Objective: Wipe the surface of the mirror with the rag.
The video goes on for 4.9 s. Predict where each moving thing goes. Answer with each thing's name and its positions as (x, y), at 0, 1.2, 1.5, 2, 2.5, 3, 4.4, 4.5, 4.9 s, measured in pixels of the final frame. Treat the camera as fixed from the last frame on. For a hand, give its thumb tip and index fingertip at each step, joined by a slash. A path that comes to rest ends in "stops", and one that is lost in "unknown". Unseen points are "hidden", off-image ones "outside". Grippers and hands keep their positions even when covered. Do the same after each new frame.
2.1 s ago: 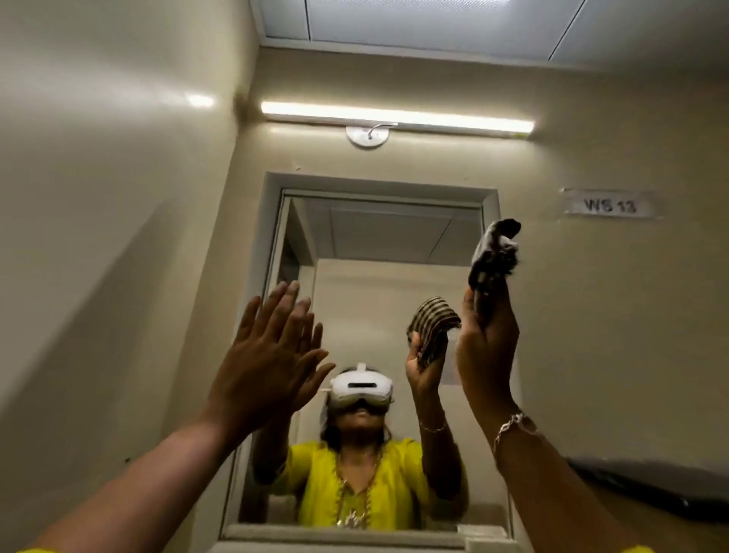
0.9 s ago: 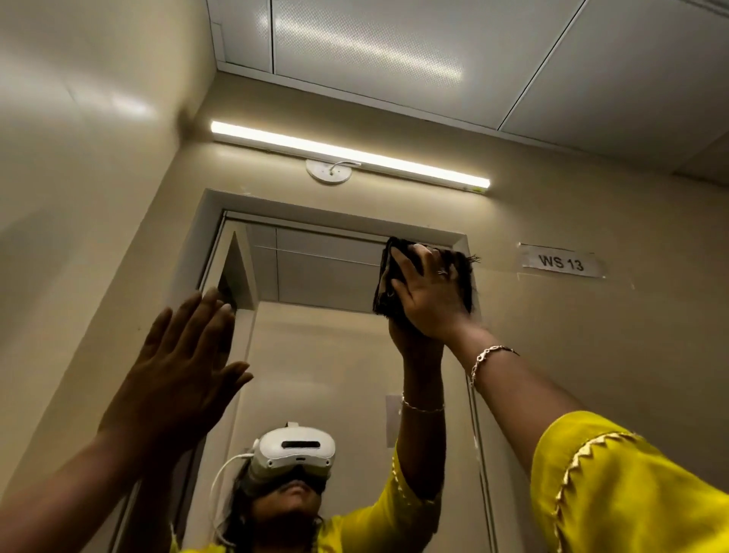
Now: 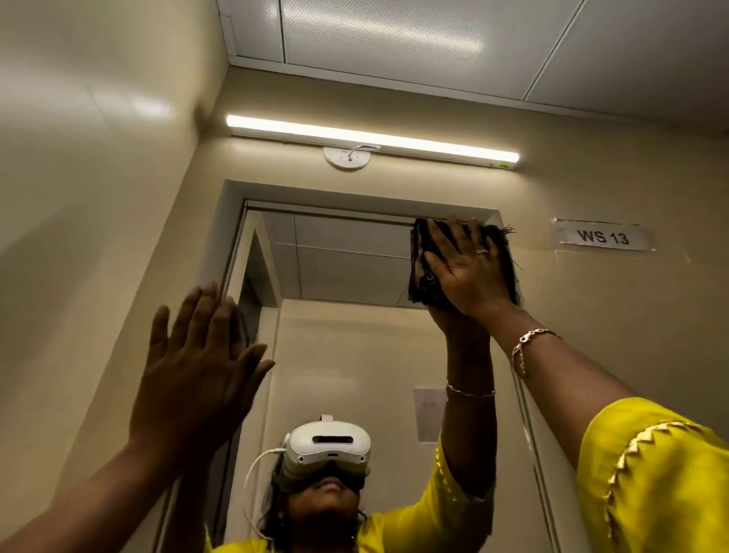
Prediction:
dark checkered rag: (462, 263) (285, 251) (315, 254) (444, 263) (472, 270) (369, 275) (409, 299) (435, 300) (479, 309)
left hand: (268, 349)/(230, 305) (254, 336)/(222, 293) (259, 339)/(222, 295) (267, 343)/(220, 300) (271, 346)/(221, 295) (265, 348)/(217, 292) (272, 353)/(222, 301) stops
right hand: (431, 257)/(433, 217) (238, 236)/(249, 197) (271, 243)/(277, 204) (410, 254)/(412, 218) (434, 256)/(447, 223) (327, 257)/(346, 219) (370, 296)/(371, 252) (397, 295)/(400, 252) (440, 300)/(447, 257)

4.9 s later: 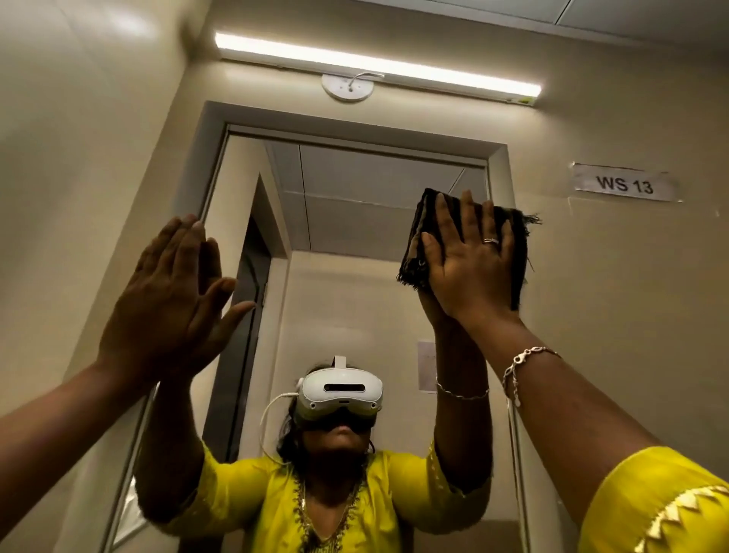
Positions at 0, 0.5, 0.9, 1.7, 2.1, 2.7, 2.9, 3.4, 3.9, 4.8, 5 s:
dark checkered rag: (469, 247) (375, 254) (276, 241) (318, 268) (401, 283) (465, 294) (446, 299) (312, 298) (249, 291) (409, 316) (464, 315)
left hand: (245, 278)/(201, 228) (241, 282)/(194, 222) (209, 263)/(188, 214) (227, 279)/(195, 234) (234, 292)/(193, 243) (235, 294)/(190, 244) (231, 294)/(189, 244) (205, 292)/(183, 245) (195, 287)/(184, 243) (226, 318)/(185, 262) (227, 318)/(185, 263)
right hand: (428, 235)/(441, 191) (327, 236)/(350, 190) (220, 223)/(243, 173) (264, 265)/(273, 213) (355, 280)/(363, 231) (422, 279)/(437, 237) (401, 281)/(424, 240) (257, 280)/(289, 236) (188, 290)/(202, 224) (363, 312)/(373, 261) (422, 308)/(430, 259)

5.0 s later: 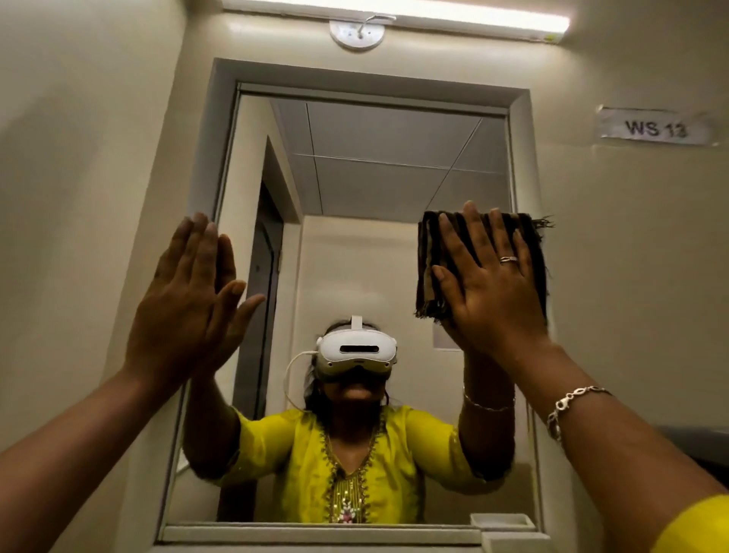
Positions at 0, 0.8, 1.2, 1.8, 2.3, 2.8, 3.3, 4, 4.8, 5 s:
dark checkered rag: (481, 269) (412, 288) (284, 285) (311, 297) (452, 316) (480, 330) (311, 343) (307, 359) (501, 394) (479, 406)
left hand: (255, 278)/(210, 227) (254, 291)/(204, 230) (220, 287)/(203, 235) (235, 290)/(203, 237) (244, 307)/(207, 248) (246, 312)/(199, 256) (214, 316)/(196, 257) (234, 312)/(199, 259) (241, 341)/(192, 279) (238, 340)/(189, 279)
right hand: (439, 264)/(446, 215) (365, 270)/(391, 225) (225, 273)/(254, 225) (259, 300)/(269, 247) (408, 314)/(415, 261) (434, 314)/(462, 269) (257, 335)/(285, 279) (256, 369)/(264, 309) (451, 379)/(472, 326) (427, 387)/(457, 337)

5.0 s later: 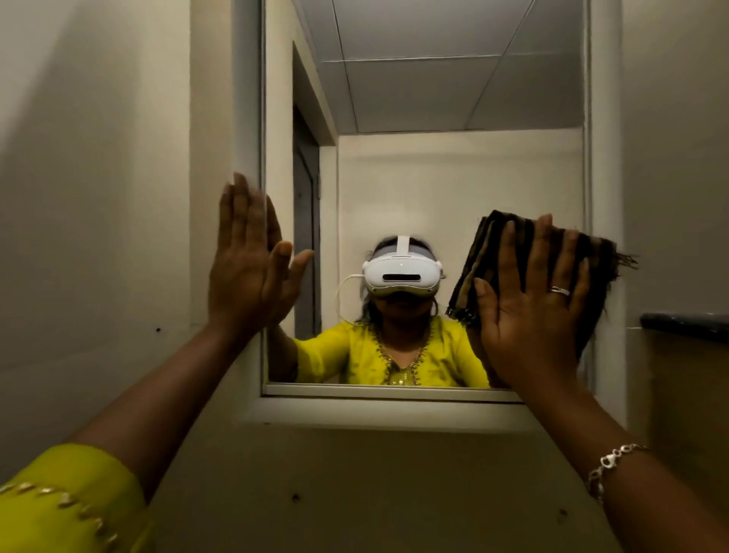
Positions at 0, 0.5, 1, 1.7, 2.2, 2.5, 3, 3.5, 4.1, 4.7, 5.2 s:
dark checkered rag: (538, 287) (358, 305) (342, 308) (489, 309) (563, 321) (565, 339) (431, 343) (326, 335) (387, 360) (564, 376) (589, 381)
left hand: (303, 241)/(252, 186) (291, 229)/(257, 186) (280, 230)/(255, 186) (308, 271)/(270, 215) (305, 269)/(265, 214) (306, 264)/(262, 212) (307, 272)/(260, 214) (282, 261)/(261, 216) (306, 295)/(256, 236) (364, 363)/(337, 295) (458, 434)/(440, 346)
right hand: (485, 273)/(516, 224) (309, 302)/(327, 246) (291, 324)/(290, 269) (442, 324)/(446, 268) (516, 326)/(526, 268) (511, 342)/(531, 287) (378, 352)/(397, 293) (268, 376)/(276, 302) (384, 394)/(337, 385) (547, 392)/(499, 387) (588, 383)/(554, 382)

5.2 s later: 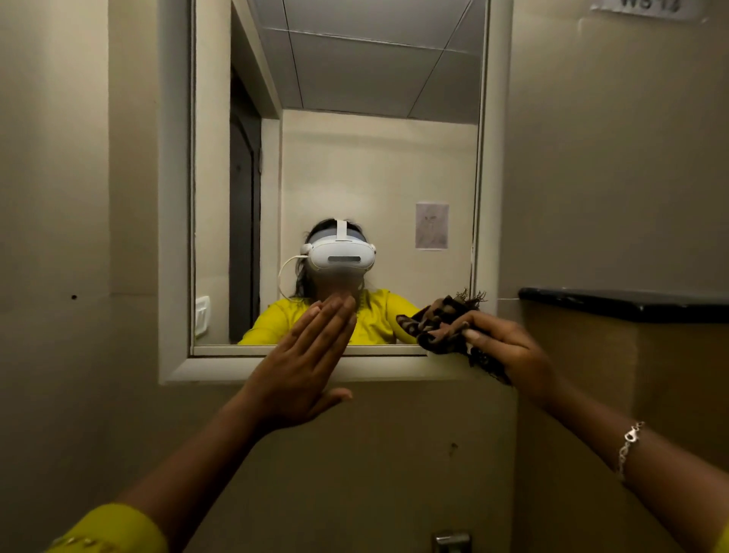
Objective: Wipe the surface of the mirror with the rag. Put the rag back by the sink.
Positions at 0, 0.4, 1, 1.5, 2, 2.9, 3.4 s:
dark checkered rag: (458, 331) (480, 328) (469, 368) (546, 377) (695, 276) (641, 279) (667, 291)
left hand: (363, 378)/(353, 309) (384, 360)/(369, 291) (453, 315)/(437, 311) (536, 308)/(518, 310) (665, 212)/(631, 227) (619, 272)/(607, 268) (661, 257)/(631, 281)
right hand: (455, 331)/(436, 334) (487, 300)/(459, 306) (477, 305)/(446, 318) (581, 364)/(562, 359) outside/(700, 232) (665, 288)/(648, 280) (676, 275)/(658, 284)

